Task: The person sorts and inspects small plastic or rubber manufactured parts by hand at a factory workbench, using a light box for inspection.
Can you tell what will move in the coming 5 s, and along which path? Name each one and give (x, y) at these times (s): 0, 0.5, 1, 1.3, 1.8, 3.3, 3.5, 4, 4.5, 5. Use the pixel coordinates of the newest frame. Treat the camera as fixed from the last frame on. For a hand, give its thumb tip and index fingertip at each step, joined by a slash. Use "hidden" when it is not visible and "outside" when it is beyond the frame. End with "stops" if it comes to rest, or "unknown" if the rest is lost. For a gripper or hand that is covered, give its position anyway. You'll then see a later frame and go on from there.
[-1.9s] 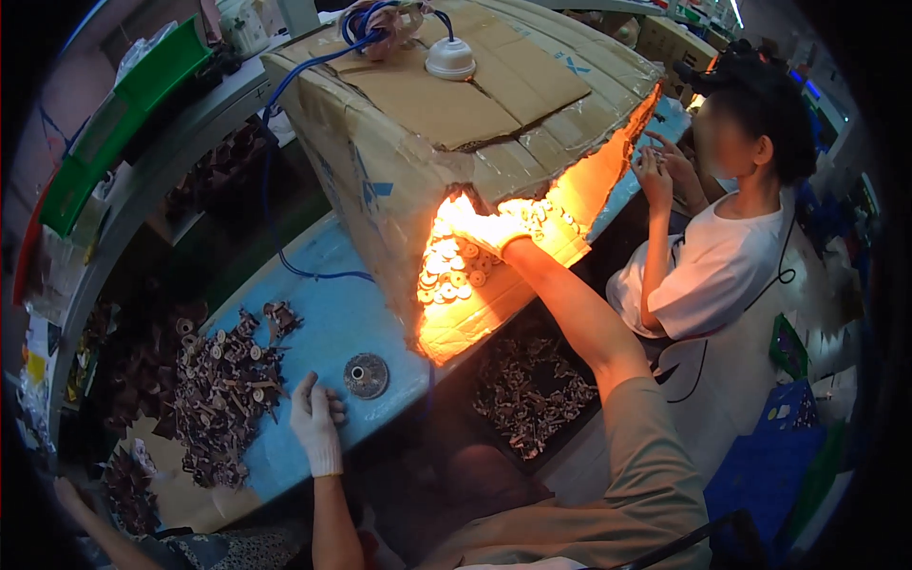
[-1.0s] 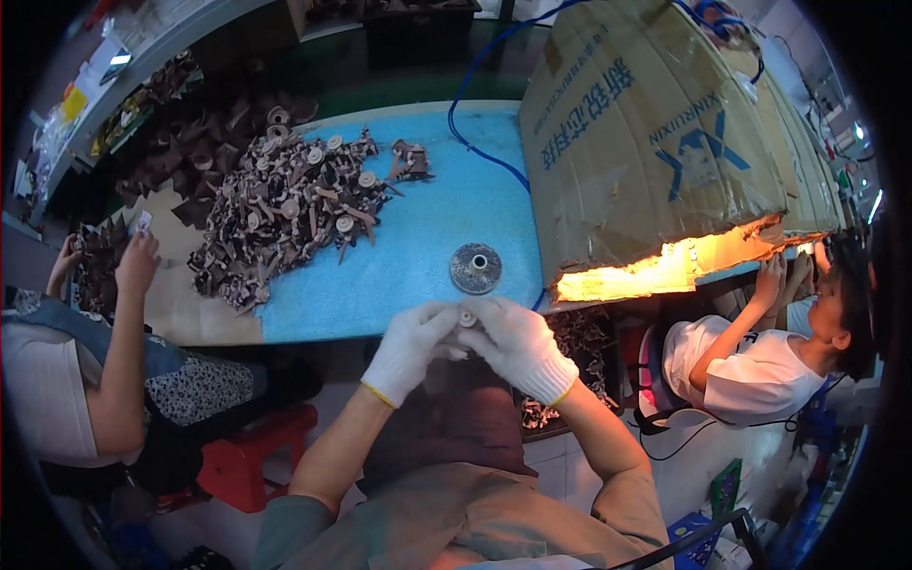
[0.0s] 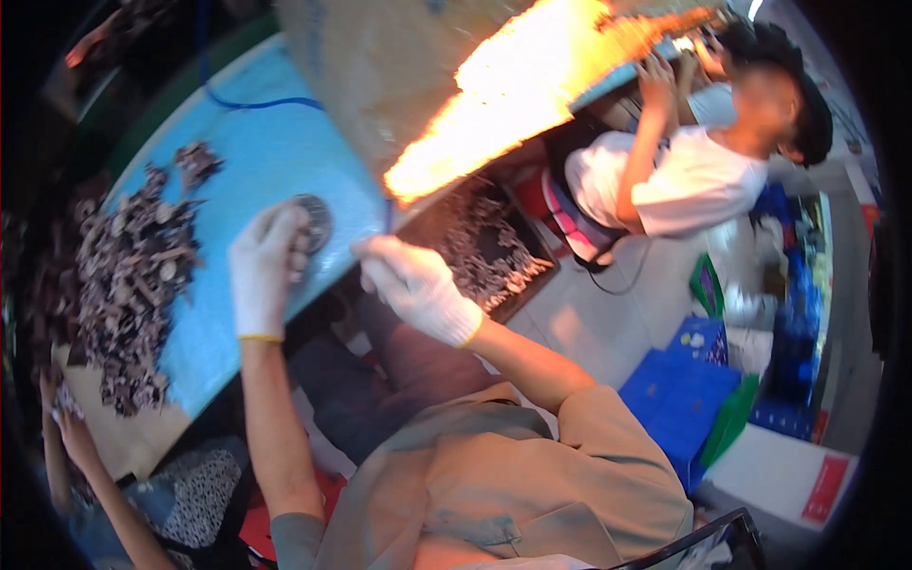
small beige round base disc: hidden hidden hidden (281, 260) (281, 260) (281, 260) (281, 260) (292, 239) (303, 219) (288, 223)
small brown plastic figurine: hidden hidden (492, 260) (407, 306) (364, 243) (119, 253) hidden hidden hidden hidden
left hand: (296, 212)/(305, 211) (295, 210)/(299, 215) (271, 225)/(276, 221) (385, 308)/(384, 285) (332, 280)/(308, 237) (117, 255)/(108, 247) (188, 246)/(173, 228) (262, 259)/(257, 250) (290, 214)/(292, 212) (355, 300)/(326, 259)
right hand: (380, 265)/(371, 248) (508, 284)/(511, 278) (514, 250)/(509, 252) (424, 287)/(422, 268) (350, 212)/(353, 217) (215, 240)/(215, 196) (423, 275)/(418, 268) (479, 282)/(493, 268) (498, 267)/(507, 239) (440, 248)/(421, 245)

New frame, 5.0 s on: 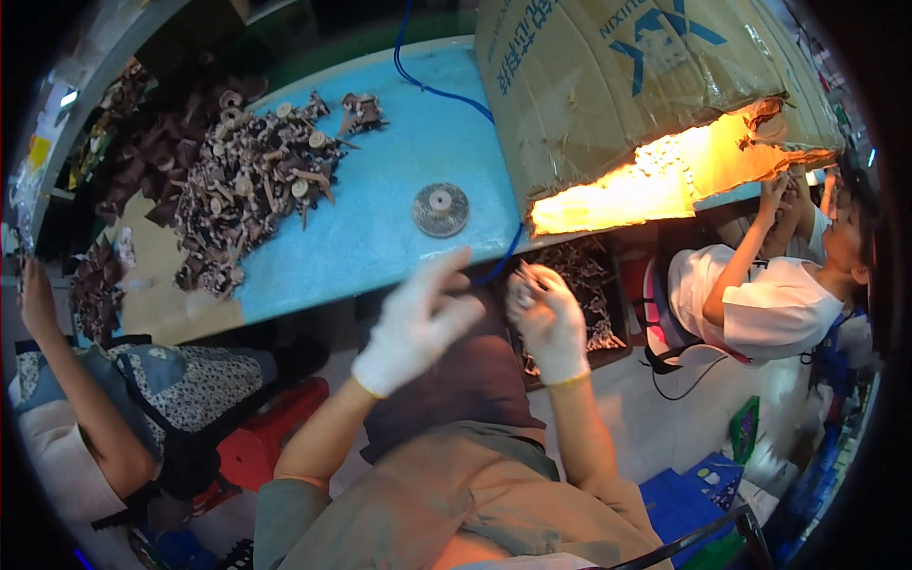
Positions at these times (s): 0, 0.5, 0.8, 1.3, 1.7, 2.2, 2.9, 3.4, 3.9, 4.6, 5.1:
small brown plastic figurine: (524, 289) (470, 268) (475, 193) (459, 208) (395, 193) (310, 177) hidden hidden hidden hidden hidden
left hand: (466, 291)/(454, 247) (461, 281)/(472, 263) (465, 218)/(456, 189) (445, 183)/(450, 164) (449, 172)/(456, 161) (280, 191)/(272, 178) (399, 209)/(395, 194) (412, 210)/(412, 199) (438, 196)/(445, 192) (452, 196)/(456, 192) (464, 216)/(453, 195)
right hand: (549, 281)/(533, 272) (463, 280)/(479, 241) (469, 187)/(491, 179) (466, 206)/(484, 196) (463, 202)/(473, 185) (330, 206)/(346, 163) (597, 124)/(596, 123) (541, 243)/(544, 237) (455, 243)/(443, 211) (567, 307)/(583, 307) (576, 303)/(586, 282)

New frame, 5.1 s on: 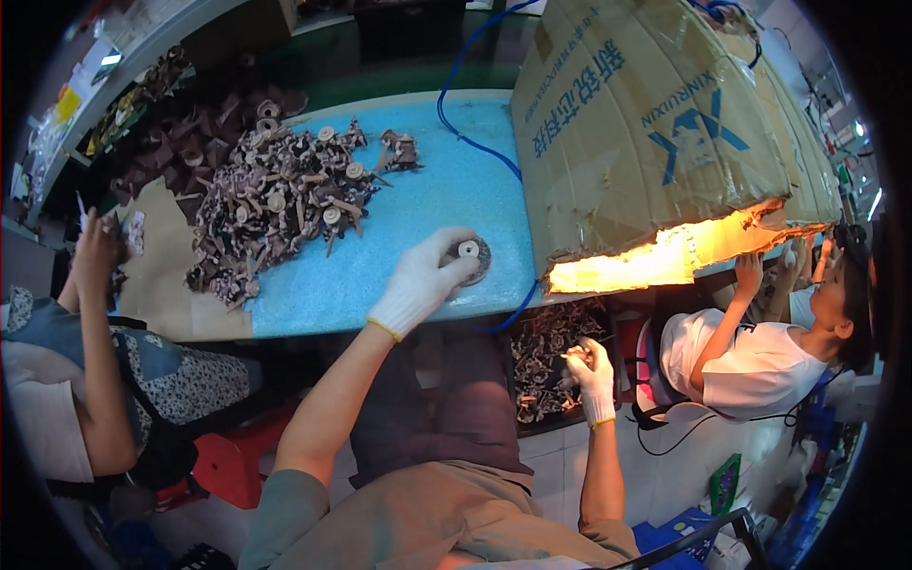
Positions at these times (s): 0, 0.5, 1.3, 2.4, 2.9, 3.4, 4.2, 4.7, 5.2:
small beige round base disc: hidden hidden hidden hidden (466, 286) (464, 275) (460, 259) (468, 259) hidden
small brown plastic figurine: (577, 353) (483, 245) hidden hidden hidden hidden hidden hidden hidden
small brown plastic figurine: hidden hidden hidden hidden hidden hidden (571, 386) (494, 254) (460, 252)
left hand: (474, 262)/(467, 240) (476, 262)/(478, 244) (428, 244)/(452, 247) (419, 274)/(414, 250) (459, 292)/(472, 286) (473, 247)/(480, 246) (461, 247)/(459, 256) (465, 242)/(473, 252) (448, 217)/(464, 241)
right hand: (570, 358)/(582, 338) (480, 248)/(494, 216) (443, 271)/(452, 244) (623, 213)/(634, 215) (472, 301)/(471, 285) (497, 235)/(499, 224) (560, 386)/(576, 383) (490, 262)/(509, 235) (471, 255)/(487, 233)

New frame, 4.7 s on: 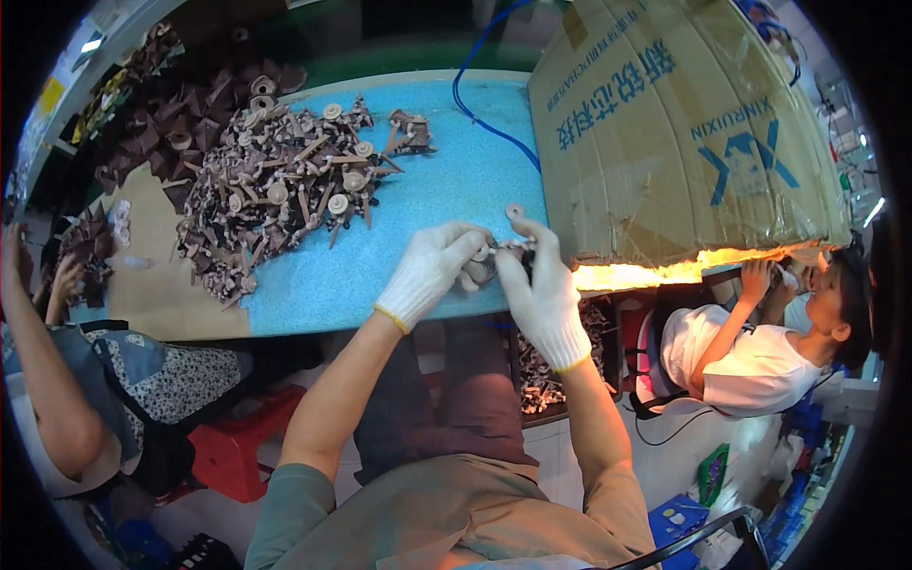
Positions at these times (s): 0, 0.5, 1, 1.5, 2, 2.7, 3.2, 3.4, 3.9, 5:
small beige round base disc: (514, 212) (514, 212) (514, 212) (514, 212) (514, 212) (481, 230) (461, 241) (472, 236) hidden hidden
small brown plastic figurine: (510, 248) (476, 245) (433, 247) (387, 250) hidden hidden (281, 277) stops
small brown plastic figurine: hidden hidden hidden hidden hidden hidden (590, 359) (541, 316) (489, 226) hidden
left hand: (480, 235)/(486, 243) (465, 209)/(478, 232) (477, 208)/(494, 232) (382, 263)/(379, 231) (479, 194)/(476, 177) (438, 223)/(431, 221) (457, 234)/(453, 233) (469, 231)/(466, 227) (462, 225)/(469, 223) (480, 207)/(486, 199)
right hand: (508, 257)/(526, 228) (486, 249)/(503, 225) (475, 260)/(490, 246) (392, 256)/(406, 220) (539, 361)/(554, 351) (529, 359)/(541, 349) (596, 360)/(590, 358) (555, 329)/(544, 312) (494, 236)/(510, 209) (480, 241)/(498, 225)

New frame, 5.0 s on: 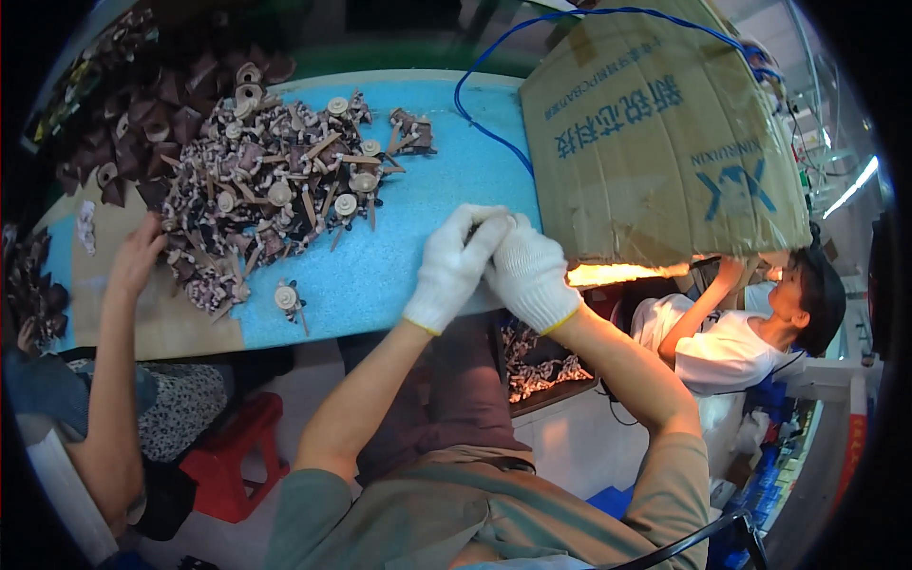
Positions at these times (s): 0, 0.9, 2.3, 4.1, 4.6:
left hand: (499, 223)/(499, 212) (279, 173)/(267, 141) (470, 245)/(472, 240) (490, 260)/(476, 230) (496, 263)/(489, 238)
right hand: (486, 250)/(502, 233) (613, 232)/(603, 238) (507, 265)/(508, 262) (548, 331)/(560, 332) (502, 243)/(520, 211)

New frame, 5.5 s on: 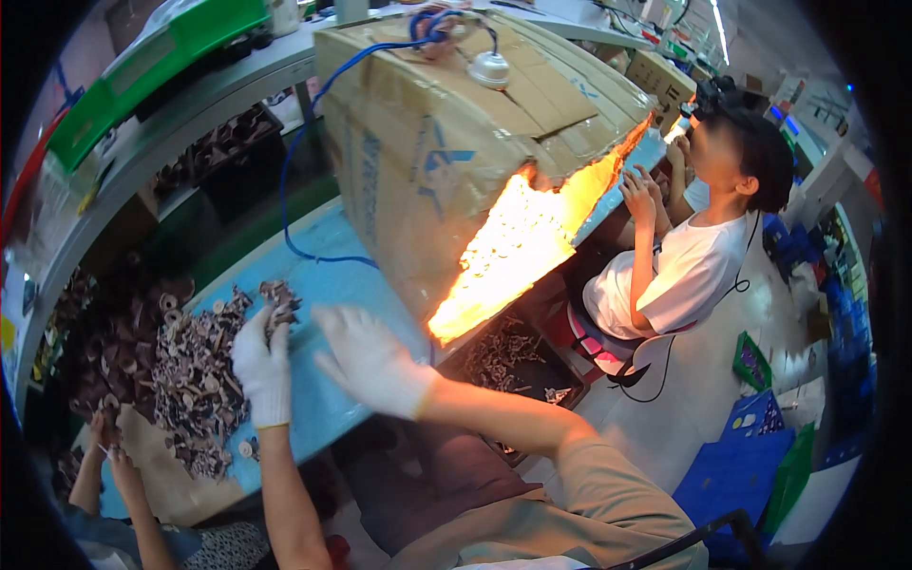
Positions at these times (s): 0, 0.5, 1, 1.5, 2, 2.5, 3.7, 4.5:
small brown plastic figurine: (281, 312) (282, 334) stops
left hand: (283, 331)/(271, 314) (318, 372)/(312, 359) (321, 381)/(317, 370) (338, 353)/(353, 347) (349, 343)/(355, 341) (352, 350)/(360, 346) (364, 355)/(359, 341) (327, 351)/(327, 334)
right hand: (324, 356)/(320, 318) (452, 235)/(475, 232) (480, 262)/(483, 254) (367, 366)/(355, 361) (527, 385)/(526, 375) (526, 409)/(529, 395) (357, 352)/(364, 338) (328, 321)/(345, 330)

